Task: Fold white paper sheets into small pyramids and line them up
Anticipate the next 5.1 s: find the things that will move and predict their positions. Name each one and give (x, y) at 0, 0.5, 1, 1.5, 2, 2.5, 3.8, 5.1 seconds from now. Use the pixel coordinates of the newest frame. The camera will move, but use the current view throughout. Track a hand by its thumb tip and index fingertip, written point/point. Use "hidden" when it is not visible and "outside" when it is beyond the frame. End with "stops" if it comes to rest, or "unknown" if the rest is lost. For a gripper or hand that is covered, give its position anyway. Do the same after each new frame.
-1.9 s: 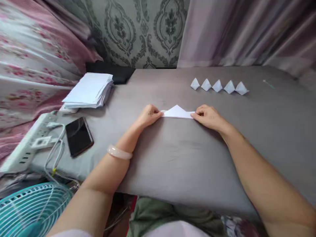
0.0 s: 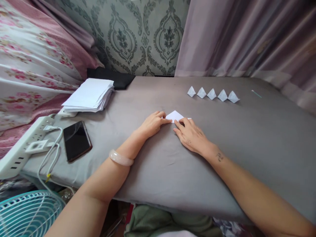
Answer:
white paper sheet being folded: (175, 117) (175, 118) (176, 118) (179, 109) (194, 116) (176, 115) (158, 116) (161, 119)
left hand: (163, 121)/(173, 121) (158, 127)/(162, 129) (168, 123)/(168, 117) (169, 113)/(169, 116) (185, 121)/(182, 126) (173, 106)/(174, 106) (157, 99)/(158, 94) (162, 102)/(164, 96)
right hand: (174, 130)/(173, 121) (182, 128)/(182, 124) (193, 124)/(189, 122) (201, 108)/(199, 107) (194, 111)/(192, 113) (179, 115)/(184, 109) (160, 105)/(157, 96) (164, 99)/(160, 99)

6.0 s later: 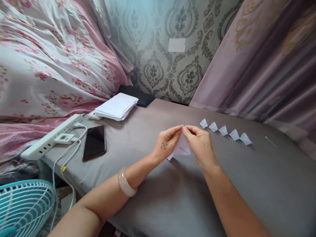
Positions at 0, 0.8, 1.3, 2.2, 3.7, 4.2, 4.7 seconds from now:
white paper sheet being folded: (181, 144) (175, 145) (171, 140) (176, 144) (170, 144) (169, 145) (176, 143)
left hand: (182, 132)/(185, 127) (179, 127)/(181, 128) (172, 120)/(174, 122) (177, 124)/(176, 125) (174, 124)/(172, 124) (175, 124)/(176, 124) (177, 126)/(176, 125)
right hand: (183, 127)/(180, 129) (180, 130)/(177, 130) (174, 131)/(174, 137) (174, 130)/(175, 131) (175, 134)/(171, 119) (177, 136)/(174, 121) (185, 124)/(175, 125)

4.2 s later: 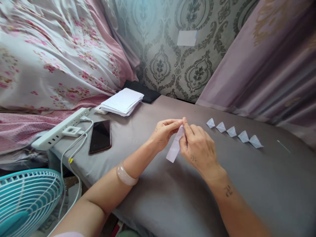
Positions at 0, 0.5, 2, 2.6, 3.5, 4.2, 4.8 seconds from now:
white paper sheet being folded: (176, 144) (183, 143) (189, 150) (184, 153) (191, 144) (200, 144) (208, 154)
left hand: (184, 123)/(184, 122) (185, 125)/(184, 124) (187, 126)/(185, 134) (189, 132)/(182, 135) (183, 128)/(177, 133) (185, 130)/(182, 125) (206, 150)/(204, 146)
right hand: (185, 135)/(182, 119) (195, 123)/(183, 124) (188, 132)/(187, 134) (182, 135)/(183, 139) (191, 157)/(191, 160) (211, 150)/(211, 142) (223, 147)/(225, 144)

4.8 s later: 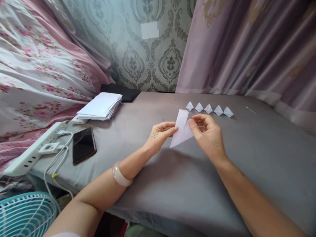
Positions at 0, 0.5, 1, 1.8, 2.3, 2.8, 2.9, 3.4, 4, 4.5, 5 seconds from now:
white paper sheet being folded: (182, 130) (180, 129) (180, 130) (173, 130) (165, 127) (163, 123) (163, 123) (163, 129) (163, 129) (162, 130) (161, 125)
left hand: (179, 127)/(178, 125) (179, 128)/(179, 126) (180, 129)/(177, 122) (171, 120)/(170, 120) (165, 114)/(164, 116) (164, 114)/(164, 115) (164, 114)/(164, 114) (165, 115)/(165, 115) (165, 115)/(166, 115) (165, 115)/(166, 116) (157, 109)/(158, 109)
right hand: (190, 120)/(194, 118) (185, 128)/(185, 126) (184, 127)/(180, 118) (177, 128)/(173, 116) (168, 116)/(167, 113) (168, 114)/(167, 111) (168, 115)/(168, 111) (165, 115)/(166, 116) (167, 115)/(165, 115) (167, 117)/(163, 117) (161, 118)/(164, 113)

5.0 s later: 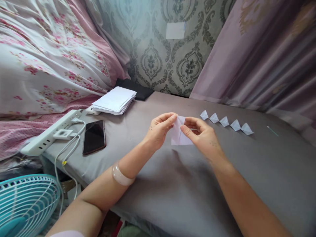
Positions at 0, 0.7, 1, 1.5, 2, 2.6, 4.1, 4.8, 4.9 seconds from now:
white paper sheet being folded: (179, 134) (181, 140) (180, 138) (177, 139) (174, 140) (176, 139) (174, 139) (178, 142) (179, 143)
left hand: (178, 116)/(178, 116) (182, 121)/(182, 123) (182, 120)/(180, 123) (180, 120)/(180, 122) (180, 119)/(179, 122) (180, 119)/(180, 121) (181, 120)/(180, 121) (182, 123)/(180, 124) (183, 123)/(181, 126)
right hand: (181, 127)/(183, 121) (181, 126)/(182, 120) (182, 125)/(181, 119) (181, 127)/(179, 119) (182, 129)/(176, 117) (183, 128)/(180, 116) (182, 131)/(177, 118) (183, 126)/(180, 126) (183, 127)/(181, 128)

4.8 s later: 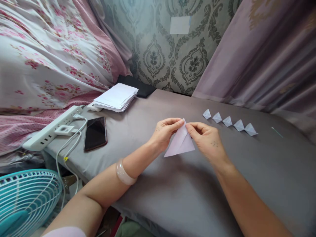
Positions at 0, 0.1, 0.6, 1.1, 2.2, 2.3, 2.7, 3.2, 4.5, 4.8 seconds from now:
white paper sheet being folded: (181, 142) (182, 142) (182, 145) (184, 149) (190, 140) (189, 140) (185, 139) (179, 133) (180, 134) (183, 136)
left hand: (185, 121)/(183, 123) (186, 122)/(184, 124) (186, 124)/(183, 127) (186, 126)/(182, 131) (190, 135)/(188, 136) (189, 136)/(187, 136) (190, 143)/(191, 141) (178, 130)/(181, 130) (179, 127)/(180, 127) (179, 131)/(178, 131)
right hand: (186, 124)/(183, 125) (186, 125)/(184, 127) (182, 127)/(179, 129) (182, 131)/(182, 133) (192, 126)/(192, 128) (193, 126)/(193, 127) (189, 126)/(185, 126) (185, 130)/(185, 122) (188, 129)/(185, 131) (187, 130)/(186, 133)

